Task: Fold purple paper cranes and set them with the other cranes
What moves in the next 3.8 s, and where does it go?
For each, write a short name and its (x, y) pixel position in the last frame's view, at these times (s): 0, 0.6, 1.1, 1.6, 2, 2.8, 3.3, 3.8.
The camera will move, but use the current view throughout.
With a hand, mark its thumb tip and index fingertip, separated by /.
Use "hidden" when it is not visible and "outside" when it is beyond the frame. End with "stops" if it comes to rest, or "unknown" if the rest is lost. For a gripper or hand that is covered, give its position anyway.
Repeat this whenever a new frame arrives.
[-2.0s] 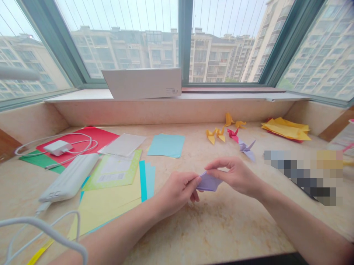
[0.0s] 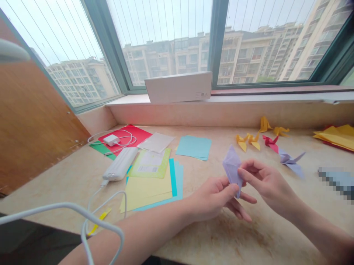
partly folded purple origami paper: (233, 169) (237, 165) (236, 166) (234, 161) (233, 159) (236, 156) stops
left hand: (243, 186)/(250, 190) (242, 185)/(249, 193) (246, 189)/(248, 195) (241, 184)/(244, 191) (239, 182)/(245, 186) (231, 178)/(239, 187) stops
right hand: (239, 170)/(241, 174) (241, 172)/(245, 170) (240, 174)/(246, 155) (235, 174)/(233, 171) (234, 178)/(229, 174) (233, 180)/(230, 181) (234, 177)/(232, 177) (233, 179)/(232, 182)

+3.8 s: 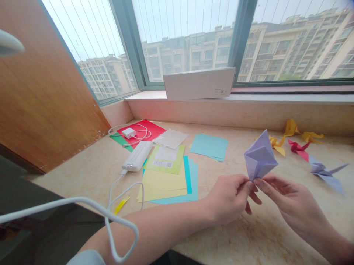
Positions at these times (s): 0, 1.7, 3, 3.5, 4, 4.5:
partly folded purple origami paper: (260, 157) (270, 174) (270, 171) (274, 181) (274, 182) (269, 179)
left hand: (255, 185)/(260, 195) (265, 194)/(273, 203) (259, 190)/(267, 206) (263, 205)/(273, 215) (267, 205)/(278, 213) (266, 204)/(273, 210)

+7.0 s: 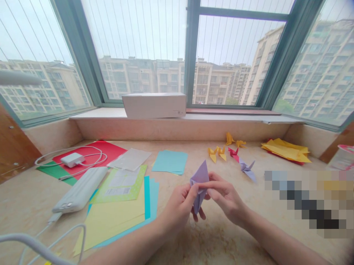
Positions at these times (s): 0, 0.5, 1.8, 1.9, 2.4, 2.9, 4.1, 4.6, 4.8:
partly folded purple origami paper: (200, 183) (200, 184) (200, 181) (201, 180) (201, 180) (200, 182) (202, 177) (197, 172) (198, 170)
left hand: (202, 186)/(207, 198) (204, 188)/(209, 189) (197, 180)/(205, 184) (198, 181)/(203, 181) (198, 183)/(203, 178) (202, 185)/(203, 179) (203, 184)/(207, 191) (201, 182)/(202, 188) (201, 182)/(202, 188)
right hand: (207, 190)/(197, 191) (207, 181)/(206, 164) (208, 183)/(203, 174) (208, 182)/(204, 173) (209, 180)/(211, 169) (205, 183)/(209, 178) (204, 177)/(201, 186) (199, 187)/(194, 187) (198, 184)/(197, 186)

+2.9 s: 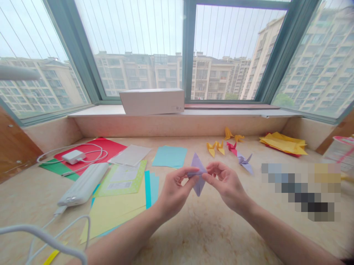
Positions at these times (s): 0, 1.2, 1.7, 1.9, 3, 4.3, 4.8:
partly folded purple origami paper: (198, 174) (199, 169) (195, 165) (196, 164) (204, 185) stops
left hand: (200, 177)/(201, 172) (201, 176)/(204, 183) (198, 174)/(200, 180) (199, 174)/(200, 180) (202, 194)/(206, 199) (198, 219)/(212, 213) (197, 221)/(211, 210)
right hand: (203, 175)/(206, 171) (202, 170)/(199, 178) (196, 179)/(193, 180) (196, 177)/(195, 179) (208, 190)/(207, 194) (209, 206)/(212, 203) (209, 204)/(213, 204)

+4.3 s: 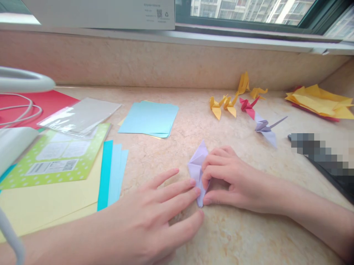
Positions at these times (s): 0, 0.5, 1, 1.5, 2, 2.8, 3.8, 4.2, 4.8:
left hand: (182, 231)/(207, 217) (181, 232)/(206, 211) (180, 224)/(210, 216) (183, 230)/(212, 215) (182, 235)/(210, 217) (181, 236)/(211, 212) (182, 233)/(210, 209) (182, 230)/(211, 209) (186, 236)/(213, 207)
right hand: (204, 202)/(208, 195) (203, 198)/(209, 197) (199, 196)/(208, 197) (200, 194)/(202, 184) (204, 171)/(198, 164) (202, 169)/(203, 171) (206, 179)/(201, 161) (210, 168)/(201, 161) (219, 176)/(201, 174)

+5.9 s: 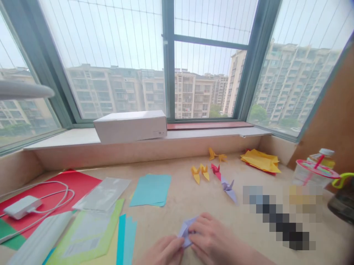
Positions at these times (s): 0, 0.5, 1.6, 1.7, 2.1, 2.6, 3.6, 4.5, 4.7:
partly folded purple origami paper: (187, 231) (187, 233) (196, 253) stops
right hand: (192, 246)/(194, 248) (191, 249)/(193, 248) (196, 238)/(188, 230) (197, 236)/(189, 230) (196, 241)/(188, 231) (200, 242)/(192, 237) (206, 253)/(198, 252) (196, 235)/(195, 235) (196, 236)/(196, 241)

